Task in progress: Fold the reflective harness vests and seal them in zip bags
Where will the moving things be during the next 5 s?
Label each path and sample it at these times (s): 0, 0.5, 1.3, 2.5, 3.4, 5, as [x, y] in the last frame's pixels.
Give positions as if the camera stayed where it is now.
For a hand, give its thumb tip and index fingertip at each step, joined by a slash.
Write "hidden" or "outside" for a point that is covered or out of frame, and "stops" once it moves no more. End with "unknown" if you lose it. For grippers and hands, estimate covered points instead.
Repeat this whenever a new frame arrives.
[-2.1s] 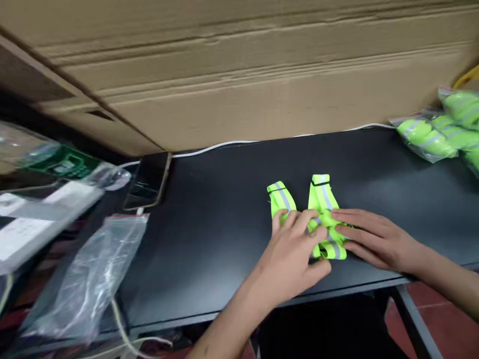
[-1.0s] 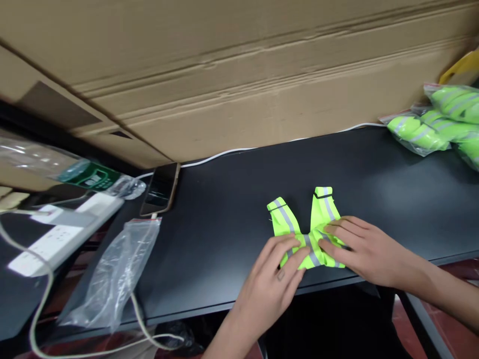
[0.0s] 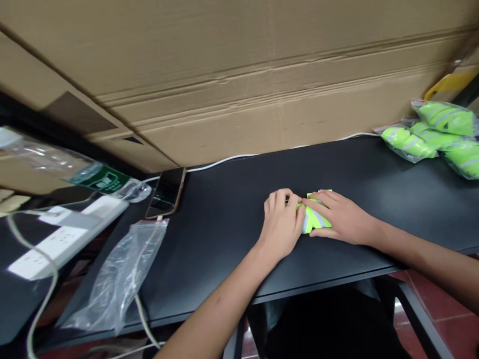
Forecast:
neon reflective harness vest: [310, 215] [319, 255] [332, 285] [314, 235] [362, 221] hidden
clear zip bag: [121, 277] [121, 277] [121, 277] [121, 277] [121, 277] [144, 257]
left hand: [301, 205]/[301, 203] [322, 274]/[315, 253] [339, 312]/[324, 287] [299, 222]/[297, 215] [377, 157]/[385, 148] [163, 245]/[113, 236]
right hand: [310, 236]/[303, 203] [334, 279]/[311, 241] [337, 275]/[318, 266] [309, 235]/[296, 217] [357, 263]/[345, 220] unknown

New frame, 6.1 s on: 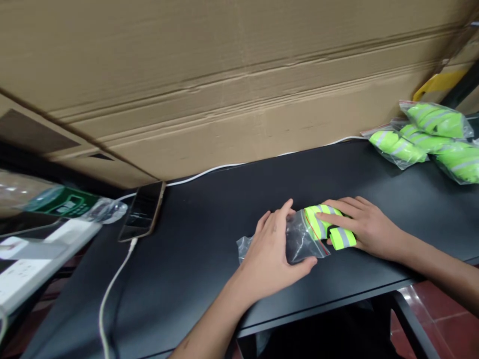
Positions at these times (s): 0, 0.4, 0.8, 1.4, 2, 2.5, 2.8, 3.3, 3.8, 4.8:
neon reflective harness vest: [329, 225] [321, 237] [315, 233] [310, 228] [314, 236] [312, 234] [315, 238] [313, 234] [306, 233] [243, 239]
clear zip bag: [288, 242] [278, 245] [275, 244] [277, 240] [271, 247] [270, 248] [270, 248] [265, 249] [261, 248] [252, 238]
left hand: [310, 258]/[295, 201] [314, 267]/[307, 211] [324, 267]/[306, 212] [321, 253]/[301, 204] [326, 257]/[299, 207] [329, 251]/[299, 205] [327, 253]/[300, 207] [328, 256]/[296, 206] [315, 247]/[297, 206] [318, 250]/[290, 197]
right hand: [336, 232]/[319, 219] [333, 235]/[310, 229] [320, 270]/[303, 226] [306, 248]/[307, 222] [331, 243]/[310, 221] [314, 230]/[309, 221] [334, 242]/[305, 229] [324, 251]/[306, 222] [307, 250]/[294, 220] [293, 242]/[279, 239]

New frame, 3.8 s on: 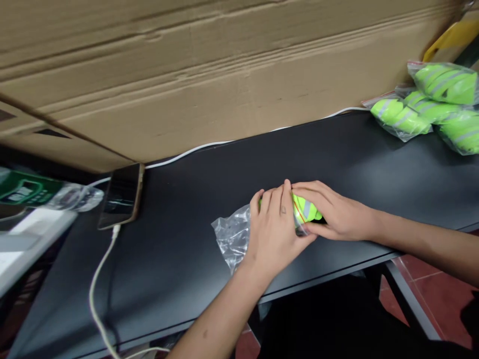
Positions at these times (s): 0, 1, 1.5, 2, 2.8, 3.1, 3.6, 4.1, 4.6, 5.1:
neon reflective harness vest: [303, 210] [233, 218] [255, 233] [289, 211] [294, 213] [297, 215] [306, 225] [312, 233] [317, 237] [320, 238]
clear zip bag: [254, 227] [243, 219] [257, 231] [290, 208] [294, 207] [297, 210] [306, 220] [313, 228] [317, 233] [320, 233]
left hand: [312, 224]/[293, 183] [316, 226]/[284, 169] [285, 210]/[277, 202] [291, 169]/[289, 169] [270, 171]/[278, 172] [277, 171]/[284, 172] [281, 177]/[290, 176] [289, 182]/[297, 180] [294, 187]/[300, 184] [295, 186]/[301, 189]
right hand: [303, 227]/[290, 198] [289, 220]/[274, 218] [284, 207]/[280, 205] [311, 163]/[315, 160] [317, 157]/[319, 164] [318, 162]/[319, 169] [317, 173]/[317, 175] [316, 178]/[317, 186] [320, 182]/[321, 186] [310, 188]/[315, 192]

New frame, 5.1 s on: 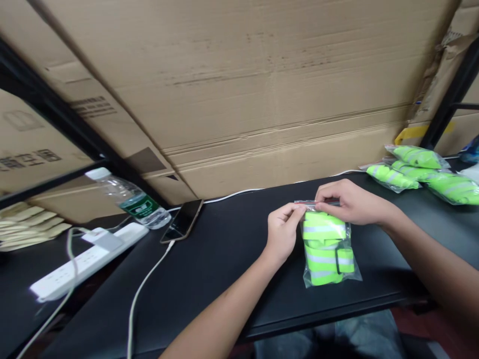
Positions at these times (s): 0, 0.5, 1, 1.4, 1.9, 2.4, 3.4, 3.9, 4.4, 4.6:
neon reflective harness vest: [327, 248] [326, 248] [313, 244] [312, 252] [309, 246] [311, 246] [276, 267] [125, 282] [136, 265] [106, 289]
clear zip bag: [327, 244] [326, 244] [313, 240] [312, 247] [309, 242] [311, 242] [279, 262] [128, 277] [139, 262] [108, 287]
left hand: [307, 206]/[312, 210] [306, 204]/[303, 206] [297, 202]/[295, 203] [302, 203]/[300, 205] [301, 203]/[302, 205] [299, 205]/[301, 207] [276, 275]/[267, 238] [117, 285]/[114, 263] [145, 257]/[123, 237] [192, 241]/[177, 220]
right hand: [317, 208]/[322, 213] [318, 206]/[316, 208] [305, 203]/[307, 207] [304, 208]/[308, 211] [308, 205]/[309, 209] [306, 207]/[316, 208] [312, 205]/[312, 205] [331, 187]/[334, 189] [397, 152]/[396, 152] [402, 158]/[410, 156]

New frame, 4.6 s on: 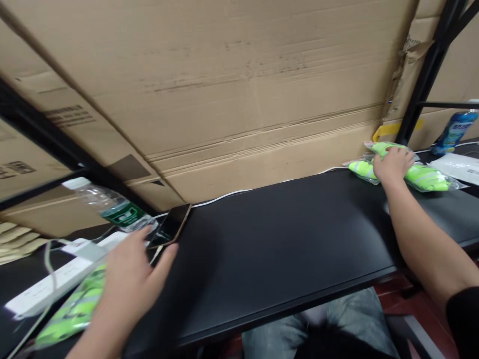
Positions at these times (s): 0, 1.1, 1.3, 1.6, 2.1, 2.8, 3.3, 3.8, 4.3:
neon reflective harness vest: [364, 170] [288, 194] [271, 202] [271, 200] [272, 200] [259, 210] [238, 197] [240, 195] [249, 197]
clear zip bag: [362, 171] [288, 197] [272, 204] [272, 203] [275, 202] [269, 214] [247, 198] [248, 194] [254, 195]
left hand: [176, 243]/[161, 224] [274, 202]/[277, 212] [276, 206]/[275, 216] [279, 213]/[281, 219] [288, 212]/[283, 222] [270, 198]/[278, 200] [255, 196]/[252, 194] [258, 198]/[251, 189] [267, 199]/[261, 192]
right hand: [378, 153]/[384, 150] [306, 199]/[298, 197] [295, 208]/[283, 207] [294, 216]/[286, 206] [288, 203]/[294, 205] [292, 205]/[293, 207] [279, 200]/[282, 204] [272, 202]/[277, 194] [275, 204]/[279, 202]

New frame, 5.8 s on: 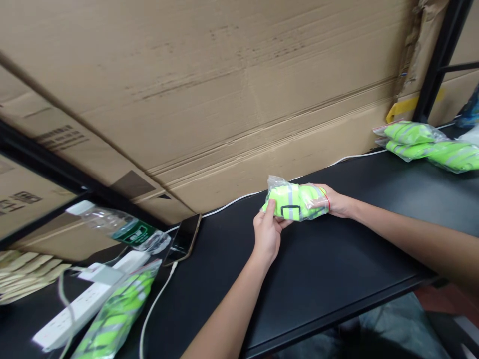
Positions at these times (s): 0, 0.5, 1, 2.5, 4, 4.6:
neon reflective harness vest: [296, 200] [292, 200] [292, 200] [305, 213] [302, 214] [298, 218]
clear zip bag: [295, 198] [291, 198] [291, 199] [255, 196] [358, 163] [358, 163]
left hand: [276, 198]/[280, 200] [281, 202]/[281, 199] [285, 200]/[285, 201] [231, 204]/[236, 201] [295, 219]/[293, 202] [275, 201]/[271, 206]
right hand: [305, 210]/[297, 193] [295, 207]/[300, 199] [292, 208]/[295, 201] [307, 218]/[309, 205] [320, 192]/[312, 172] [305, 181]/[315, 181]

